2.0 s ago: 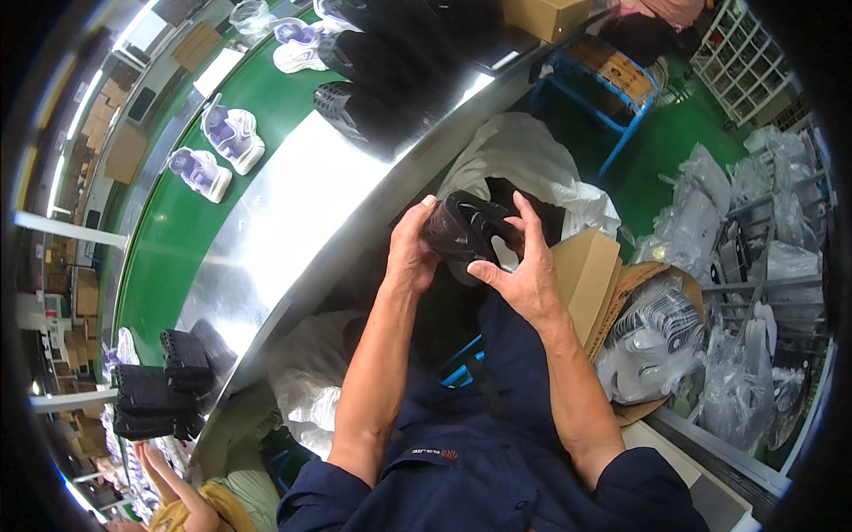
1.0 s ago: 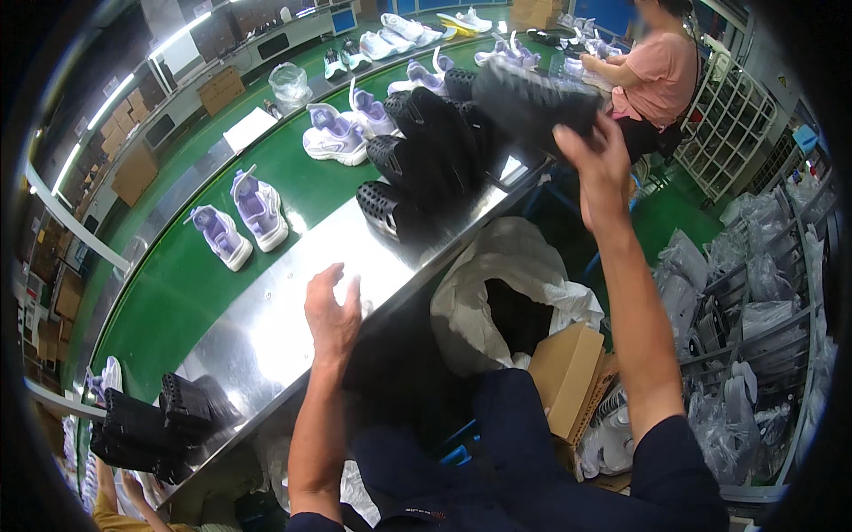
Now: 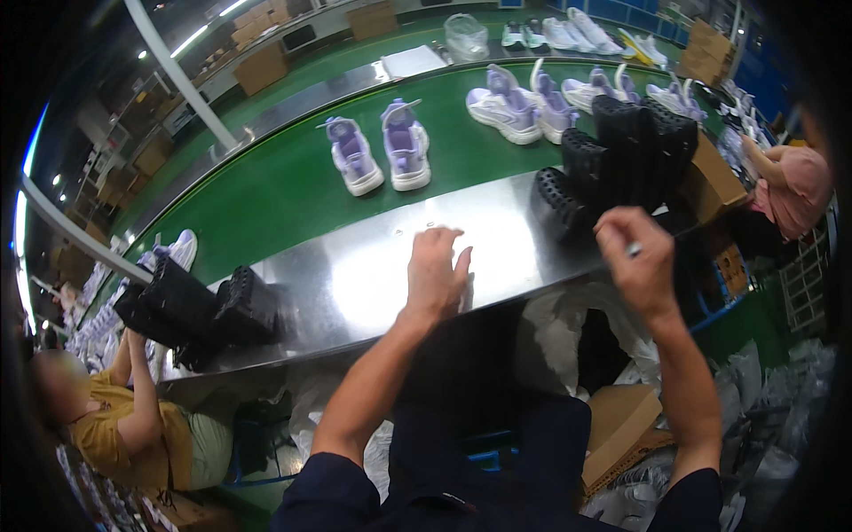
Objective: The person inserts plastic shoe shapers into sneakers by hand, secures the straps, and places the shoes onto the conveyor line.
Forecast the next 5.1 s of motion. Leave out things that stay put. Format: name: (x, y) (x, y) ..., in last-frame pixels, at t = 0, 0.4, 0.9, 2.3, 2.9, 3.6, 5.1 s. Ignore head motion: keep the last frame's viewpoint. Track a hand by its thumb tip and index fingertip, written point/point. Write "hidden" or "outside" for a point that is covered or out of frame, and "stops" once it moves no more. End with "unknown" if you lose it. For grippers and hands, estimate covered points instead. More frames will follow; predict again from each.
white and lilac sneaker: (354, 156) (354, 156) (373, 179) (398, 222) (398, 222) (398, 222) (399, 212)
white and lilac sneaker: (406, 146) (406, 146) (427, 169) (489, 199) (499, 218) (426, 191) (429, 131)
black perforated shoe shaper: hidden hidden hidden (178, 278) (178, 278) (171, 289) (438, 237)
left hand: (468, 252)/(458, 235) (415, 180)/(393, 160) (438, 228)/(423, 224) (498, 233)/(480, 184) (446, 278)/(422, 248) (176, 308)/(155, 309) (419, 217)/(429, 205)
right hand: (610, 228)/(608, 224) (498, 267)/(494, 260) (591, 265)/(602, 251) (527, 227)/(542, 210) (518, 233)/(532, 217) (439, 215)/(454, 216) (441, 260)/(455, 246)

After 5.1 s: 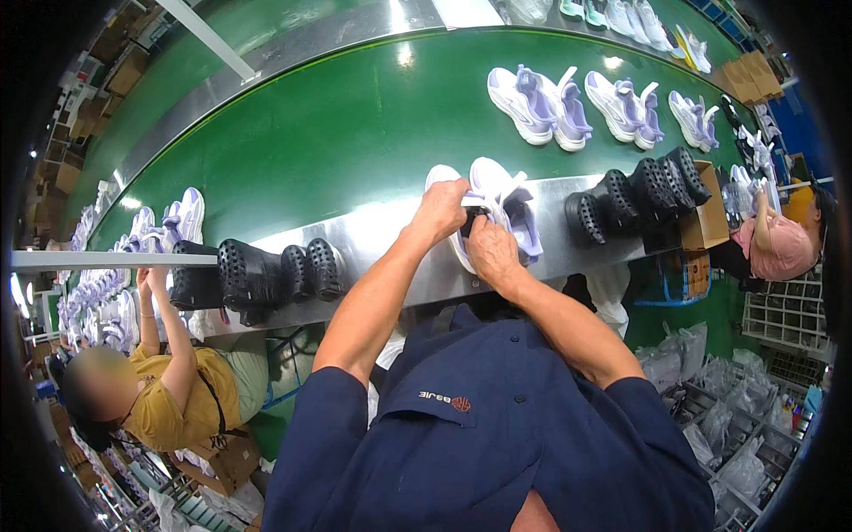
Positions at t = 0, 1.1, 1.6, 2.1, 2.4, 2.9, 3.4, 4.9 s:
white and lilac sneaker: (449, 206) (456, 219) (455, 211) (446, 215) (439, 212) (443, 227) (449, 245) (426, 274)
left hand: (459, 203)/(467, 191) (442, 233)/(433, 225) (455, 228)/(450, 202) (460, 228)/(459, 223) (457, 239)/(456, 231) (428, 248)/(430, 224) (429, 272)/(418, 256) (387, 278)/(392, 234)
right hand: (470, 237)/(483, 228) (460, 214)/(455, 205) (463, 195)/(451, 188) (479, 175)/(472, 177) (480, 174)/(475, 177) (450, 200)/(447, 201) (477, 243)/(477, 234) (430, 270)/(430, 257)

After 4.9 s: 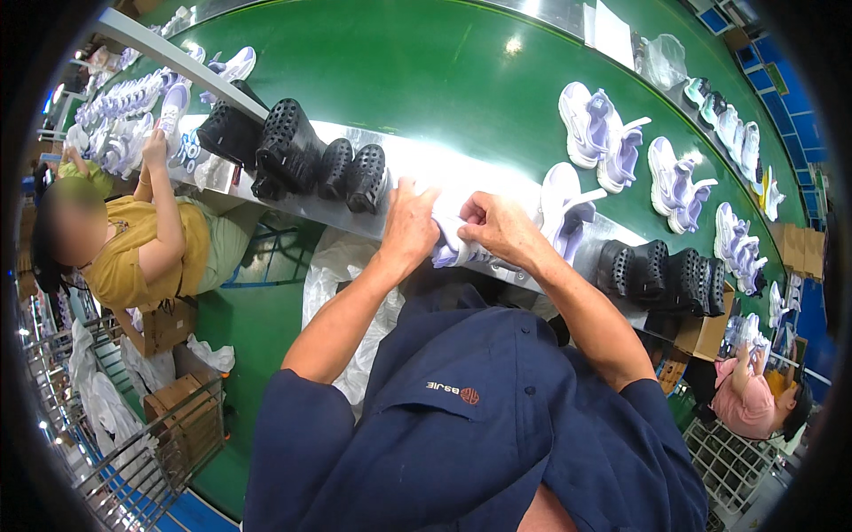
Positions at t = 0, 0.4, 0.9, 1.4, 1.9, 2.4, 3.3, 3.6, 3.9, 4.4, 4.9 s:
white and lilac sneaker: (455, 233) (467, 228) (478, 242) (460, 204) (469, 190) stops
white and lilac sneaker: (562, 213) (562, 213) (562, 213) (562, 213) (562, 213) (560, 227) (569, 226) (559, 219) (557, 217) (545, 236) (546, 228)
left hand: (417, 217)/(446, 179) (440, 204)/(464, 178) (444, 207)/(477, 180) (437, 228)/(426, 213) (441, 214)/(438, 199) (535, 227)/(527, 218) (555, 245)/(533, 235) (540, 235)/(526, 233) (537, 234)/(518, 229) (531, 231)/(519, 237) (531, 229)/(524, 233)
right hand: (465, 230)/(470, 219) (483, 266)/(484, 257) (483, 235)/(482, 230) (482, 207)/(489, 196) (474, 208)/(484, 200) (547, 240)/(563, 240) (535, 242)/(529, 248) (527, 244)/(521, 254) (525, 245)/(521, 253) (560, 218)/(560, 227) (539, 241)/(537, 245)

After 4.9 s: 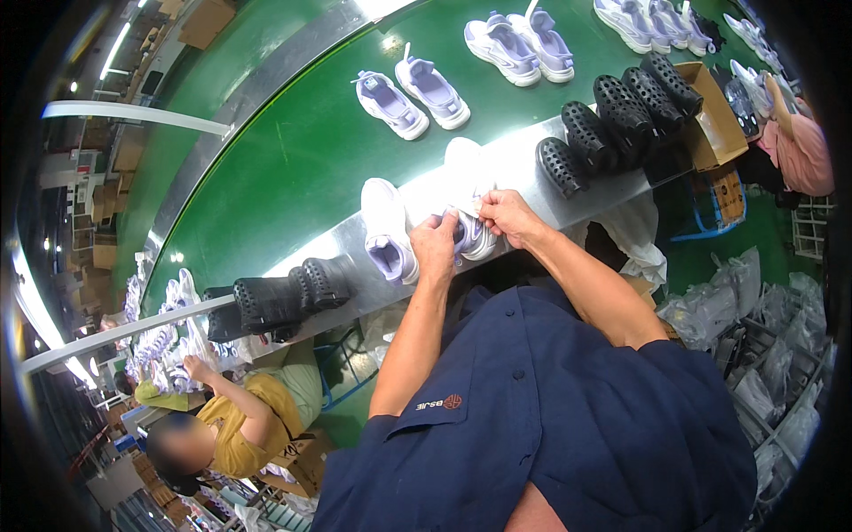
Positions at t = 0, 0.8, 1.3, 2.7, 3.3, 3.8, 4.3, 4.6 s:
white and lilac sneaker: (387, 231) (387, 231) (403, 222) (277, 215) stops
white and lilac sneaker: (469, 197) (466, 192) (436, 203) (312, 180) stops
white and lilac sneaker: (391, 106) (391, 106) (391, 106) (386, 178) (391, 211) stops
white and lilac sneaker: (433, 92) (433, 92) (433, 92) (433, 170) (448, 196) (454, 159) (445, 174) (469, 180)
black perforated shoe shaper: hidden hidden (620, 108) (620, 108) (490, 213) (492, 179) (460, 187) (486, 182)
left hand: (454, 211)/(456, 217) (464, 219)/(457, 211) (432, 274)/(436, 253) (453, 216)/(436, 204) (445, 177)/(440, 176) (470, 179)/(470, 178) (471, 196)/(435, 167) (447, 222)/(423, 204)
right hand: (475, 210)/(477, 215) (485, 221)/(496, 216) (457, 225)/(469, 220) (643, 157)/(671, 141) (507, 213)/(532, 212) (492, 202)/(502, 198) (476, 194)/(485, 189) (488, 188)/(497, 173)

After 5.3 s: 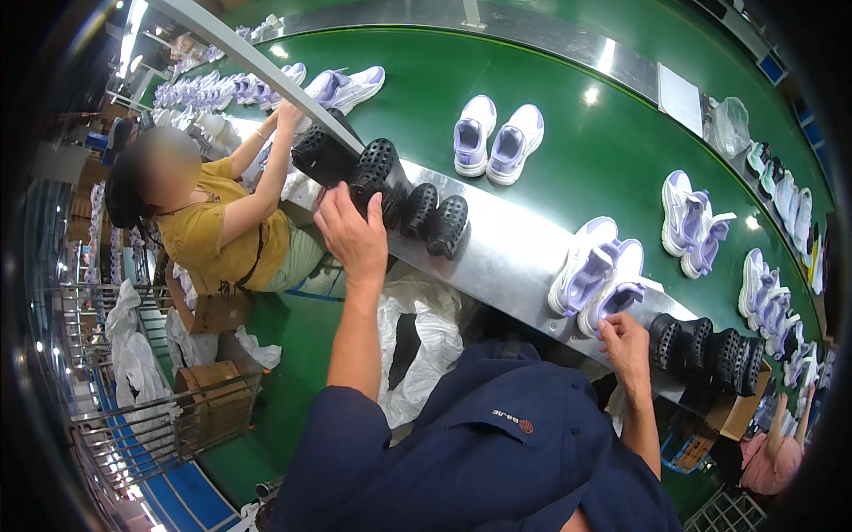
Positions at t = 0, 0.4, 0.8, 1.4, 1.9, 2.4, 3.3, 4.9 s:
white and lilac sneaker: (582, 266) (582, 266) (582, 266) (588, 258) (574, 254) (569, 261) (574, 261) (532, 140)
white and lilac sneaker: (614, 287) (627, 281) (627, 281) (627, 281) (627, 281) (627, 281) (627, 281) (564, 168)
black perforated shoe shaper: (373, 170) (450, 198) (568, 317) (592, 296) (587, 273) (558, 273) hidden hidden
left hand: (382, 195)/(356, 185) (467, 226)/(441, 201) (591, 278)/(589, 272) (592, 258)/(595, 246) (580, 259)/(581, 255) (544, 268)/(549, 249) (567, 283)/(572, 279) (554, 201)/(553, 183)
right hand: (601, 323)/(605, 327) (582, 286)/(585, 274) (572, 325)/(566, 320) (595, 309)/(607, 320) (579, 283)/(585, 276) (584, 266)/(583, 247) (605, 263)/(596, 271) (627, 392)/(628, 388)

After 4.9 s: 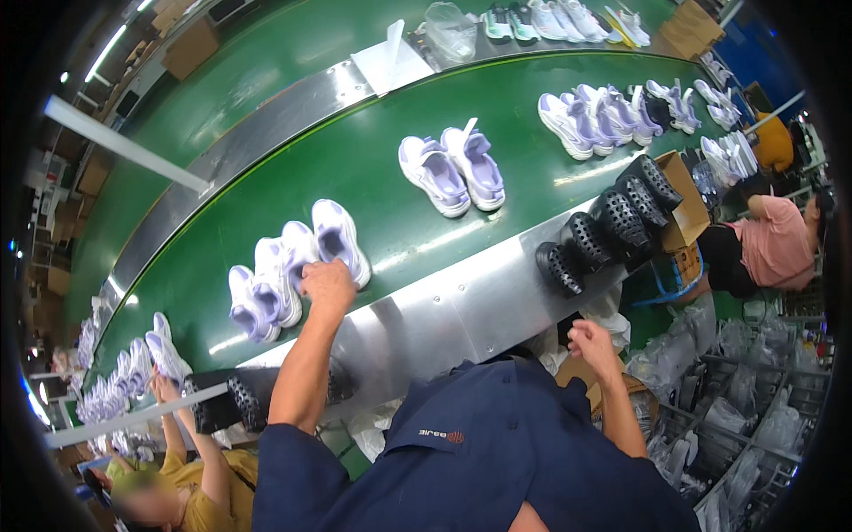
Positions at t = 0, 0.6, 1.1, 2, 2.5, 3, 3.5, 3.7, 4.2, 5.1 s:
white and lilac sneaker: (301, 253) (288, 273) stops
white and lilac sneaker: (341, 243) (317, 250) stops
white and lilac sneaker: (434, 176) (426, 175) (407, 308) (415, 318) stops
white and lilac sneaker: (475, 166) (472, 182) (460, 293) (473, 287) (477, 286) (477, 289) (478, 280) (486, 283) (487, 275) (469, 289)
black perforated shoe shaper: (619, 218) (619, 218) (619, 218) (508, 309) (510, 304) (509, 315) (496, 287) (495, 292) (494, 277) hidden
black perforated shoe shaper: hidden hidden hidden (263, 410) (263, 410) (263, 410) (263, 410) (263, 410) (263, 410) (235, 435)
left hand: (357, 282)/(343, 269) (478, 215)/(457, 211) (449, 339)/(431, 312) (470, 274)/(451, 283) (475, 271)/(464, 275) (482, 275)/(471, 276) (492, 276)/(488, 270) (491, 305)/(470, 259) (482, 333)/(453, 319) (256, 422)/(240, 431)
right hand: (568, 328)/(568, 320) (613, 368)/(615, 363) (613, 268)/(628, 253) (529, 314)/(546, 311) (519, 308)/(540, 311) (526, 305)/(546, 306) (492, 305)/(506, 298) (503, 306)/(516, 280) (499, 285)/(509, 272) (477, 321)/(480, 315)

